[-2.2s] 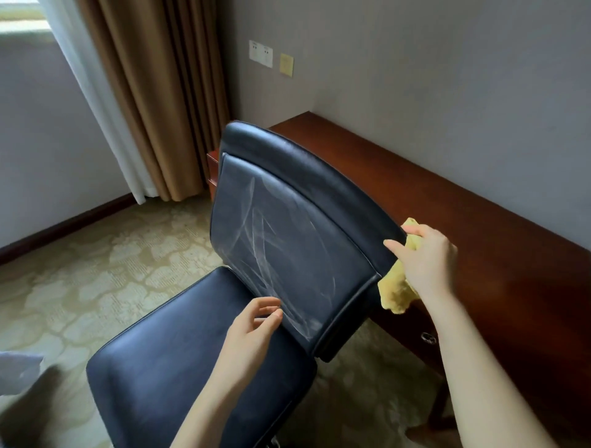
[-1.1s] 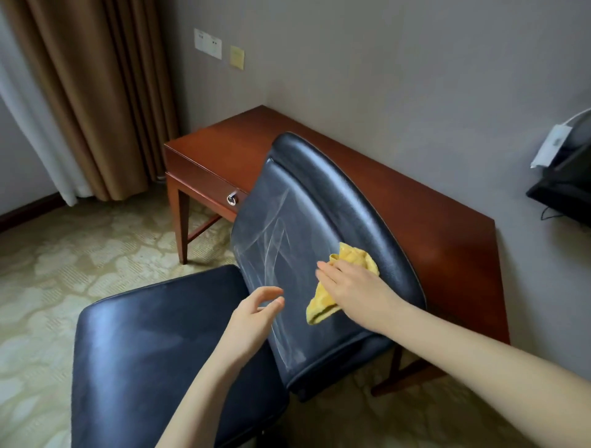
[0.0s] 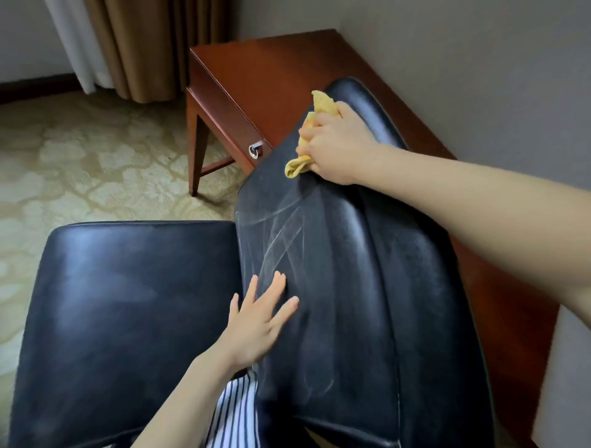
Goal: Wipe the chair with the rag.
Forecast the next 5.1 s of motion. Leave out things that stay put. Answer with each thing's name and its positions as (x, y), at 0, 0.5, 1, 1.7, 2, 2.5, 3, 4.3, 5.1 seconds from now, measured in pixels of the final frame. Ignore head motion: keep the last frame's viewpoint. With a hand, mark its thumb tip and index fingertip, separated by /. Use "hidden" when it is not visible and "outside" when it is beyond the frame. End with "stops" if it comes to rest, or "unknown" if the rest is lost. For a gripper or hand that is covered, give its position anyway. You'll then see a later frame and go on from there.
yellow rag: (310, 132) (356, 350) (377, 317) (302, 342) (349, 384) (327, 243) (332, 377) (305, 256) (268, 277)
black leather swivel chair: (259, 291) (254, 282) (252, 293) (250, 297) (243, 298) (242, 300) (245, 297) (248, 315) (240, 340)
left hand: (292, 301)/(283, 271) (308, 323)/(287, 270) (310, 355)/(287, 278) (250, 328)/(271, 283) (258, 344)/(280, 293) (241, 343)/(261, 289) (312, 317)/(290, 281) (263, 295)/(277, 283) (267, 256)/(293, 257)
right hand: (306, 156)/(311, 156) (355, 390)/(350, 362) (374, 351)/(365, 334) (293, 358)/(288, 334) (345, 425)/(332, 407) (310, 258)/(307, 235) (319, 420)/(307, 402) (297, 282)/(291, 270) (255, 223)/(261, 199)

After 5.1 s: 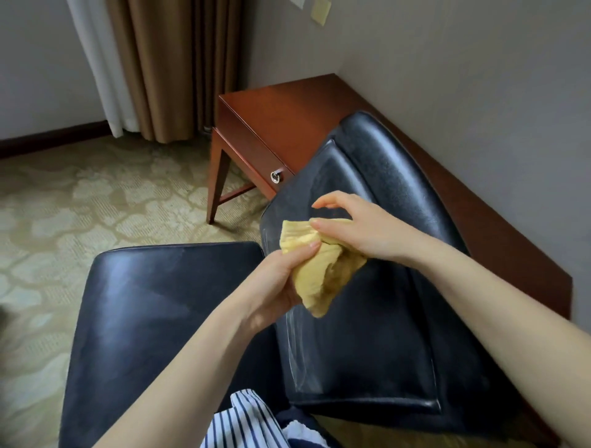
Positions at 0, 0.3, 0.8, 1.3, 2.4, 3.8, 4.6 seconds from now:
yellow rag: (319, 263) (275, 237) (309, 226) (313, 161) (305, 170) (288, 188) (297, 231)
black leather swivel chair: (300, 314) (304, 297) (308, 266) (324, 251) (314, 232) (315, 248) (303, 259)
left hand: (320, 244)/(336, 248) (271, 225)/(293, 230) (329, 229)/(314, 213) (335, 161)/(325, 147) (317, 173)/(314, 141) (304, 175)/(292, 160) (313, 224)/(299, 208)
right hand: (309, 220)/(308, 204) (392, 193)/(393, 146) (367, 163)/(385, 110) (362, 165)/(374, 112) (353, 166)/(351, 116) (350, 162)/(340, 148) (355, 167)/(341, 153)

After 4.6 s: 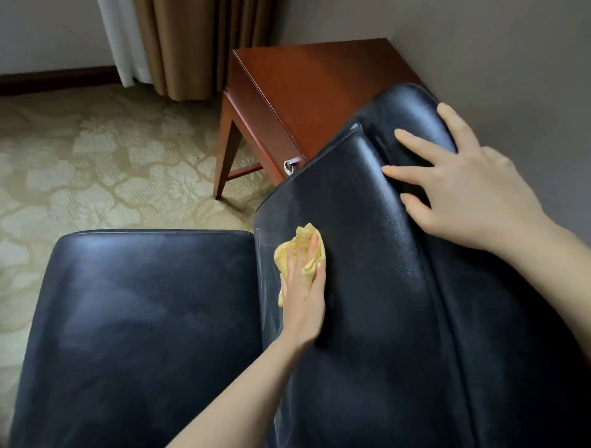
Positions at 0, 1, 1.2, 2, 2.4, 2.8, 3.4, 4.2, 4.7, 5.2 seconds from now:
yellow rag: (300, 259) (330, 245) (303, 293) (264, 199) (282, 247) (280, 328) outside outside outside (259, 421)
black leather swivel chair: (300, 305) (331, 311) (315, 319) (316, 296) (292, 294) (275, 332) (257, 395) outside stops
left hand: (323, 255)/(309, 226) (358, 247)/(352, 214) (329, 292)/(317, 266) (278, 185)/(264, 178) (306, 245)/(291, 219) (308, 330)/(296, 315) outside/(309, 440) outside/(191, 401) (218, 447)/(221, 447) (194, 413)/(196, 394)
right hand: (401, 190)/(383, 163) (400, 184)/(386, 158) (365, 205)/(372, 147) (328, 241)/(326, 201) (328, 231)/(330, 196) (333, 232)/(335, 203) (269, 335)/(267, 328) outside/(212, 415) outside (278, 431)/(257, 401)

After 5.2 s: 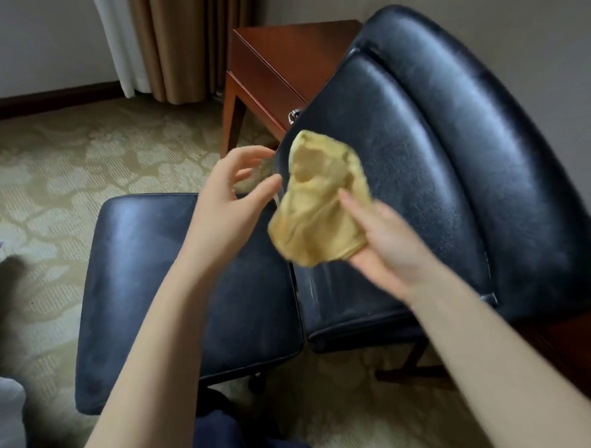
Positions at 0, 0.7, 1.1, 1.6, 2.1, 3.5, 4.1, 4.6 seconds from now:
yellow rag: (319, 200) (319, 262) (329, 273) (289, 265) (353, 299) (346, 179) (279, 177) (305, 234)
black leather swivel chair: (328, 240) (328, 240) (267, 245) (261, 252) (283, 248) (289, 225) (263, 224) (265, 227)
left hand: (278, 175)/(280, 154) (301, 294)/(282, 269) (327, 337)/(294, 280) (280, 318)/(272, 269) (315, 301)/(297, 264) (339, 262)/(293, 235) (341, 268)/(299, 233) (317, 271)/(289, 266)
right hand: (334, 195)/(314, 193) (325, 272)/(343, 270) (346, 312)/(319, 290) (291, 300)/(288, 276) (369, 334)/(337, 309) (352, 204)/(343, 184) (277, 202)/(278, 191) (304, 250)/(300, 247)

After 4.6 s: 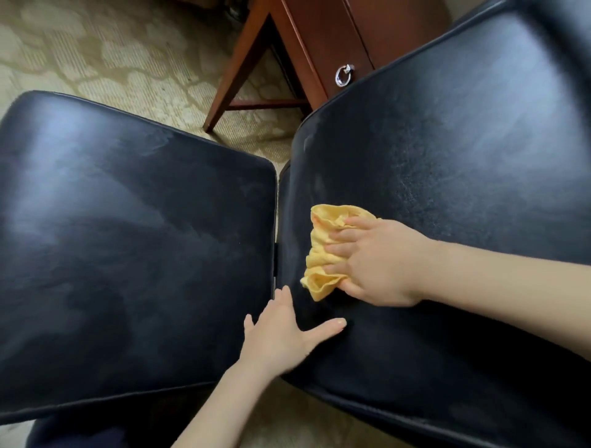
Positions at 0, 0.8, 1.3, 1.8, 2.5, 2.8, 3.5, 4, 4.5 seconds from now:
yellow rag: (332, 249) (308, 112) (297, 206) (385, 170) (317, 158) (298, 206) (326, 396) (272, 363) (269, 313)
black leather swivel chair: (300, 240) (283, 227) (285, 240) (321, 254) (276, 244) (269, 252) (311, 307) (267, 288) (265, 257)
left hand: (346, 319)/(287, 278) (301, 220)/(273, 187) (266, 204)/(254, 192) (366, 256)/(320, 233) (328, 263)/(323, 234) (317, 270)/(306, 238) (270, 441)/(270, 377) (215, 396)/(243, 352) (208, 308)/(230, 283)
right hand: (329, 277)/(315, 263) (300, 142)/(292, 126) (301, 235)/(287, 218) (389, 195)/(362, 175) (307, 181)/(301, 167) (295, 224)/(301, 220) outside/(284, 404) (250, 413)/(251, 371) (267, 339)/(280, 333)

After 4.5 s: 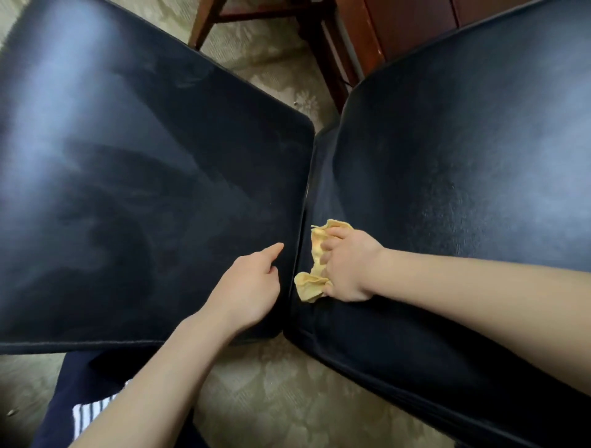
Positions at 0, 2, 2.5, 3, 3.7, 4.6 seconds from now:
yellow rag: (320, 259) (362, 102) (335, 209) (307, 320) (335, 218) (464, 345)
black leather swivel chair: (314, 203) (310, 198) (299, 195) (304, 220) (311, 204) (446, 204)
left hand: (268, 260)/(282, 233) (352, 337)/(303, 236) (355, 336)/(270, 250) (267, 331)/(235, 265) (256, 274)/(256, 227) (377, 225)/(432, 166)
right hand: (325, 284)/(331, 276) (343, 151)/(337, 120) unknown

